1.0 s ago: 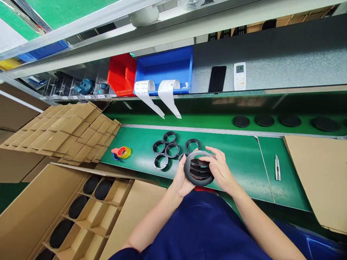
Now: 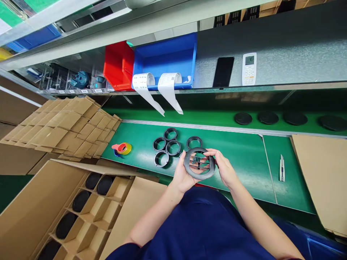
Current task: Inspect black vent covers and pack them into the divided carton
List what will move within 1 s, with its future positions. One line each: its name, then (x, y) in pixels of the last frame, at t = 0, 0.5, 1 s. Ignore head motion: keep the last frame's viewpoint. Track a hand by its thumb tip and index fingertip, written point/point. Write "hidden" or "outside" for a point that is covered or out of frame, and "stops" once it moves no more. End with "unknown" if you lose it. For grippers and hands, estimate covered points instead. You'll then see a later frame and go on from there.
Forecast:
round black vent cover: (200, 164) (189, 175) (185, 159)
left hand: (186, 151)/(202, 155) (182, 166)/(190, 167) (169, 168)/(175, 169)
right hand: (217, 152)/(205, 155) (189, 188)/(186, 172) (182, 171)/(183, 152)

